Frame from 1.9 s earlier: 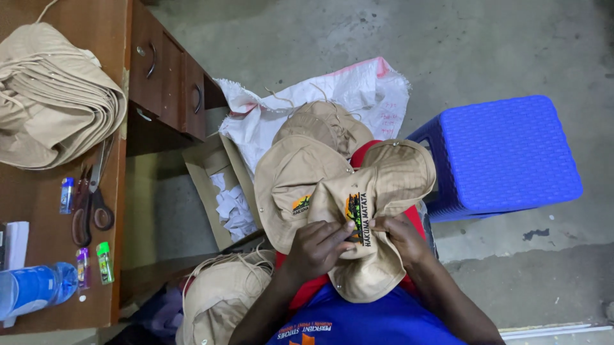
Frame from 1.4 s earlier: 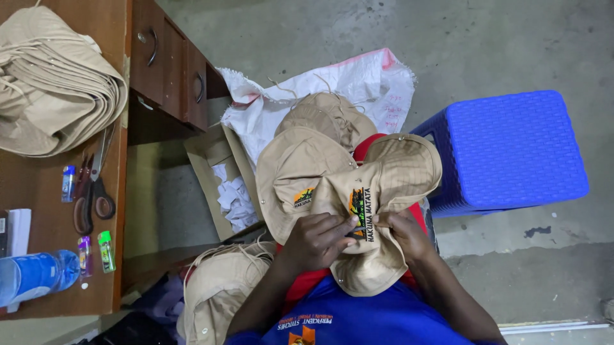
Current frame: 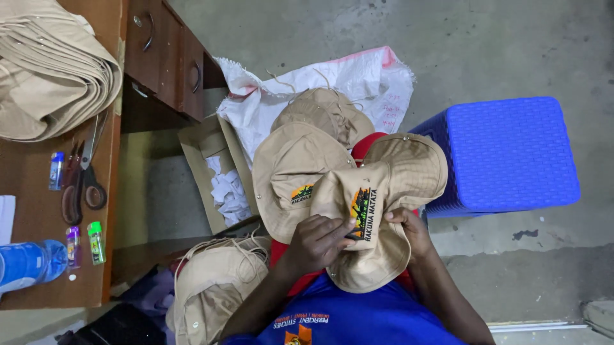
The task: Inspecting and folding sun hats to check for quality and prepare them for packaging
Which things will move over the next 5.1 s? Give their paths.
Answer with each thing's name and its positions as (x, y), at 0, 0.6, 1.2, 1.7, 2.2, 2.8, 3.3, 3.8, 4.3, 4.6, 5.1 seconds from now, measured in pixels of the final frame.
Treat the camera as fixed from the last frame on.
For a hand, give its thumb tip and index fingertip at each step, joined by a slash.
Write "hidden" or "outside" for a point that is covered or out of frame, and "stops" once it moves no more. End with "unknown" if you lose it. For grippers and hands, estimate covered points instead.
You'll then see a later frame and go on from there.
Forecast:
beige sun hat with logo: (372, 207) (376, 191) (360, 189) (367, 184) (374, 182) (358, 185) (369, 184) (369, 185) (380, 203) stops
purple thread snips: (347, 233) (336, 228) (325, 224) (347, 223) (352, 217) (345, 213) (349, 218) (345, 216) (339, 223) stops
left hand: (354, 241)/(357, 222) (158, 234)/(161, 222) (329, 232)/(324, 212) (353, 228)/(344, 211) (357, 224)/(347, 207) (351, 218)/(341, 205) (353, 224)/(345, 210) (348, 221)/(343, 209) (349, 234)/(358, 218) stops
right hand: (383, 217)/(365, 211) (392, 198)/(388, 180) (375, 213)/(369, 202) (380, 208)/(371, 203) (386, 212)/(379, 225) (389, 212)/(373, 194) (391, 217)/(382, 211) (384, 224)/(386, 218) (359, 216)/(363, 195) (377, 210)/(376, 194) (371, 204)/(375, 185)

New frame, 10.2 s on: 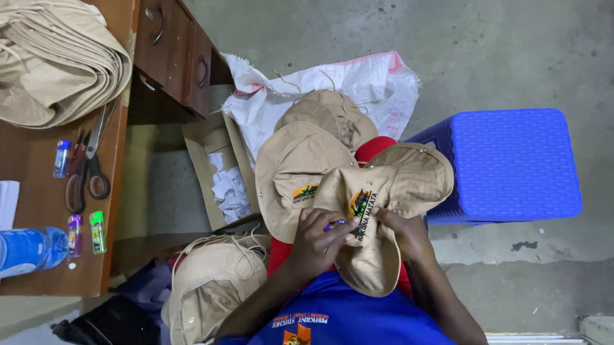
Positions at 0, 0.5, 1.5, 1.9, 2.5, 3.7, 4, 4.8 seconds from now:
beige sun hat with logo: (377, 209) (376, 211) (378, 213) (369, 212) (389, 178) (387, 172) (360, 184) (354, 187)
purple thread snips: (334, 225) (335, 226) (336, 216) (280, 199) (207, 177) (79, 256) stops
white embroidery backing paper: hidden hidden hidden hidden hidden (359, 190) (355, 200) (344, 203)
left hand: (352, 236)/(358, 223) (349, 233)/(358, 223) (348, 218)/(355, 208) (331, 314)/(356, 321) (209, 171)/(202, 151) (255, 255)/(259, 242) (333, 208)/(342, 198) (334, 201)/(328, 180)
right hand: (369, 205)/(376, 193) (374, 207)/(377, 189) (369, 218)/(367, 206) (371, 234)/(362, 204) (397, 225)/(386, 214) (347, 218)/(333, 191) (327, 246)/(323, 221) (367, 186)/(366, 183)

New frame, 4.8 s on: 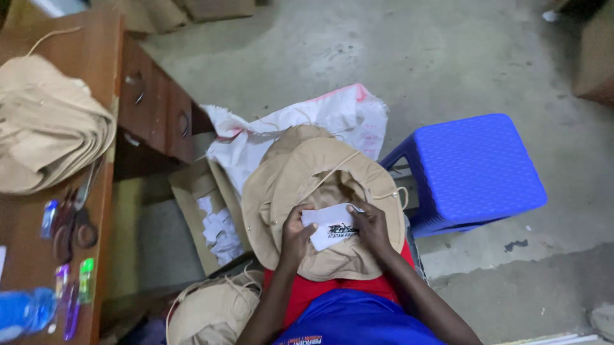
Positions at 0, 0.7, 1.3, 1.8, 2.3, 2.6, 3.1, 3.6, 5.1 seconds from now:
beige sun hat with logo: (336, 209) (328, 215) (323, 214) (335, 212) (329, 217) (327, 220) (330, 217) (331, 218) (347, 214)
white embroidery backing paper: (329, 225) (328, 234) (304, 219) (333, 242) (329, 235) (328, 236) (324, 254) (337, 247) (319, 248)
left hand: (319, 225)/(311, 206) (328, 215)/(324, 223) (288, 211)/(291, 217) (330, 221)/(326, 228) (314, 218)/(321, 228) (314, 217)/(318, 228) (342, 243)/(331, 233) (337, 237)/(333, 237) (330, 226)/(326, 228)
right hand: (348, 207)/(346, 204) (329, 212)/(328, 213) (425, 175)/(419, 185) (327, 227)/(325, 221) (324, 219)/(323, 219) (325, 218)/(323, 217) (335, 232)/(327, 221) (339, 238)/(330, 229) (335, 221)/(337, 217)

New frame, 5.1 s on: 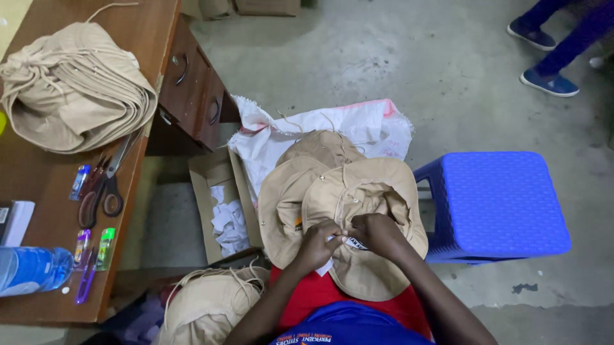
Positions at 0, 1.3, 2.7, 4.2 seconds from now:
beige sun hat with logo: (365, 228) (347, 229) (289, 232) (211, 296)
white embroidery backing paper: (331, 257) (341, 223) hidden (218, 214)
left hand: (346, 237)/(341, 239) (328, 198)/(327, 197) (277, 240)/(274, 247) (227, 206)/(208, 217)
right hand: (350, 233)/(352, 229) (360, 199)/(345, 208) (407, 197)/(402, 212) (307, 238)/(303, 213)

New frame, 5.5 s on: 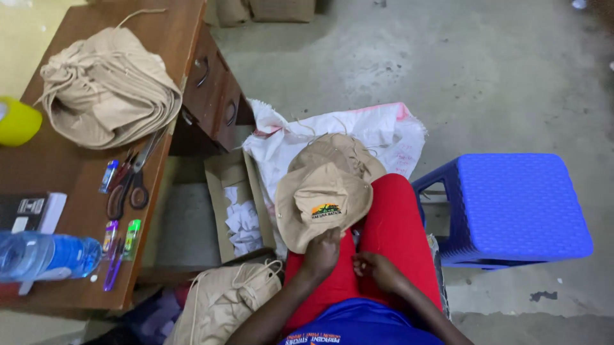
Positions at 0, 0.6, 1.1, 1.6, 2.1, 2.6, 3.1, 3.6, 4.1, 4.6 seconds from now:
beige sun hat with logo: (322, 203) (354, 232) (363, 210) (357, 218) (381, 223) (381, 217) (387, 220) (379, 221) (373, 224) (380, 227)
purple thread snips: (113, 267) (113, 267) (113, 267) (113, 267) (113, 267) (113, 267) (113, 267) (113, 267) (101, 251) hidden
left hand: (335, 238)/(339, 230) (396, 254)/(407, 239) (364, 224)/(367, 201) (436, 284)/(444, 270) (336, 195)/(337, 176) (387, 246)/(399, 224) (386, 277)/(400, 264) (141, 253)/(124, 252) (109, 282)/(106, 279) (271, 249)/(279, 229)
right hand: (376, 274)/(352, 260) (410, 232)/(408, 213) (449, 249)/(448, 222) (463, 294)/(452, 259) (450, 321)/(431, 283) (434, 282)/(403, 246) (409, 243)/(399, 240) (390, 246)/(385, 225) (388, 266)/(388, 255) (400, 269)/(385, 242)

